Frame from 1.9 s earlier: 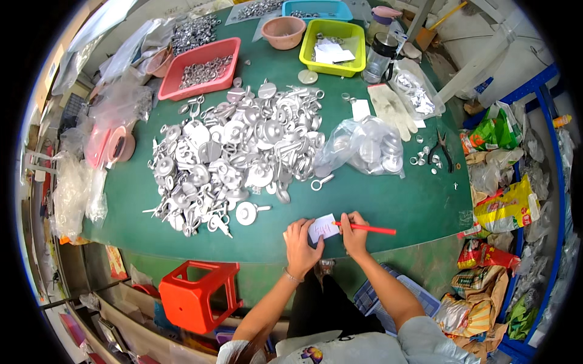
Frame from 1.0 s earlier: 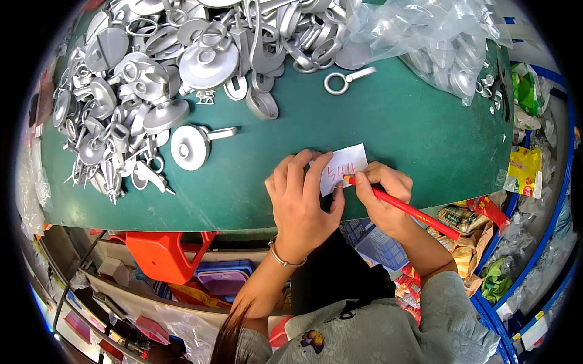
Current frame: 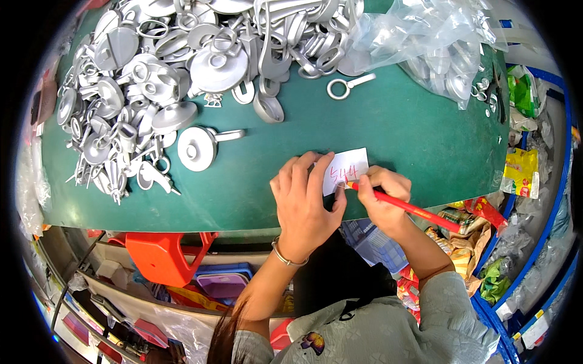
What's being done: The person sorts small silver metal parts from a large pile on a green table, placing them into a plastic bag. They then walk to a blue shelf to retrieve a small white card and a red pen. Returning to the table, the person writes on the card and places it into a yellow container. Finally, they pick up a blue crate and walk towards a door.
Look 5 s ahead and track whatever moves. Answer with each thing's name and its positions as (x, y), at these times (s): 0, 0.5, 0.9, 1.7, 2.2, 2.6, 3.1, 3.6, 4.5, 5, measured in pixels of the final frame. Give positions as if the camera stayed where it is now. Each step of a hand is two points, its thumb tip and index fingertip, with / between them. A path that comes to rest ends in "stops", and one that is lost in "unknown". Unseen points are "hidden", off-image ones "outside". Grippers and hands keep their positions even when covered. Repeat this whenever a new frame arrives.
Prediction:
small white card: (345, 169) (344, 171) (341, 169) (341, 159) (334, 164) (338, 174) (401, 158) (418, 237) (463, 234) (479, 225)
red pen: (404, 207) (418, 201) (413, 197) (447, 145) (468, 28) hidden hidden hidden hidden hidden
left hand: (334, 187)/(330, 156) (336, 185)/(329, 155) (331, 179)/(320, 148) (327, 169)/(317, 137) (320, 179)/(314, 156) (330, 190)/(333, 173) (394, 167)/(391, 156) (412, 244)/(419, 228) (465, 231)/(473, 226) (491, 228)/(492, 225)
right hand: (360, 173)/(371, 186) (374, 161)/(377, 174) (371, 153)/(368, 159) (412, 117)/(396, 143) (424, 19)/(425, 47) outside (452, 193)/(447, 192) (334, 289)/(341, 282) (411, 279)/(404, 277) (461, 263)/(455, 263)

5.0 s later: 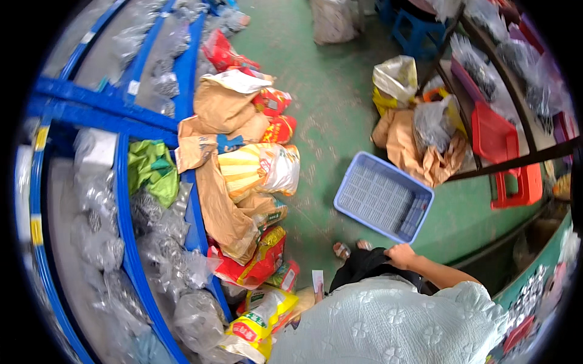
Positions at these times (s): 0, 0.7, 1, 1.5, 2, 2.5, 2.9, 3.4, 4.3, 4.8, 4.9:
small white card: (318, 283) (308, 275) (303, 272) (295, 265) (268, 194) (225, 107) (201, 39) (203, 9) (197, 23) (178, 56) (176, 59)
empty blue plastic crate: (383, 198) (382, 201) (384, 199) (373, 185) (321, 98) (296, 5) (287, 2) outside outside (263, 8) (265, 8)
left hand: (296, 290)/(277, 284) (288, 279)/(273, 274) (290, 277)/(276, 273) (297, 258)/(287, 251) (280, 205)/(275, 199) (234, 110)/(230, 109) (210, 39)/(205, 41) (206, 11)/(204, 10) (199, 23)/(196, 26) (180, 54)/(180, 57) (177, 58)/(177, 60)
right hand: (384, 265)/(389, 258) (335, 203)/(348, 200) (336, 200)/(340, 204) (378, 193)/(379, 188) (345, 86)/(343, 81) outside outside outside outside outside outside

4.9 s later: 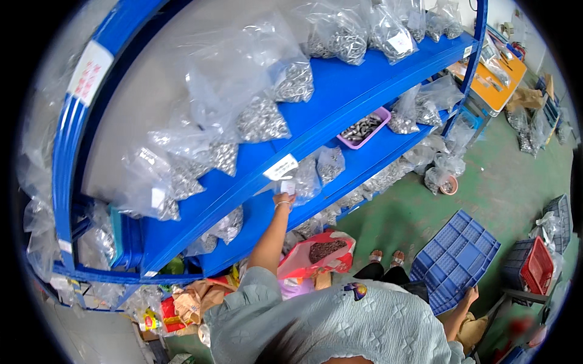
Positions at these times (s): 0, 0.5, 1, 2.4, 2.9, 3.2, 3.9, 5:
empty blue plastic crate: (454, 260) (454, 273) (451, 275) (478, 257) (529, 205) (548, 190) hidden hidden
left hand: (287, 193)/(288, 190) (289, 178)/(287, 177) (286, 177)/(280, 179) (371, 228)/(374, 227) (440, 178)/(441, 180) (468, 170)/(467, 173) unknown
right hand: (470, 288)/(474, 279) (471, 301)/(474, 292) (466, 305)/(468, 298) (484, 289)/(487, 286) (533, 229)/(535, 229) (551, 209)/(553, 208) unknown

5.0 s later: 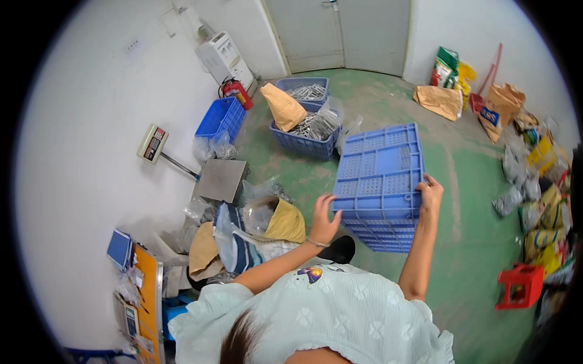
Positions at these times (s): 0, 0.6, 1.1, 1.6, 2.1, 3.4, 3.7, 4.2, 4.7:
empty blue plastic crate: (380, 187) (451, 120) (447, 86) (386, 49) (340, 40) (323, 26) (323, 25) (318, 29) (327, 25)
gray door with lever handle: (308, 32) (308, 32) (308, 32) (308, 32) (308, 32) (293, 13) (289, 11) (281, 12) (276, 18)
left hand: (344, 214)/(338, 198) (396, 166)/(393, 164) (424, 91)/(422, 91) (400, 56)/(398, 59) (368, 45)/(368, 48) (328, 3)/(328, 4) (324, 2)/(324, 2) (315, 1)/(315, 2) (308, 2)/(307, 3)
right hand: (419, 187)/(423, 175) (481, 125)/(483, 121) (462, 77)/(462, 73) (407, 44)/(404, 42) (350, 36)/(348, 34) (323, 27)/(322, 26) (321, 26)/(321, 25) (324, 28)/(324, 27) (338, 23)/(338, 21)

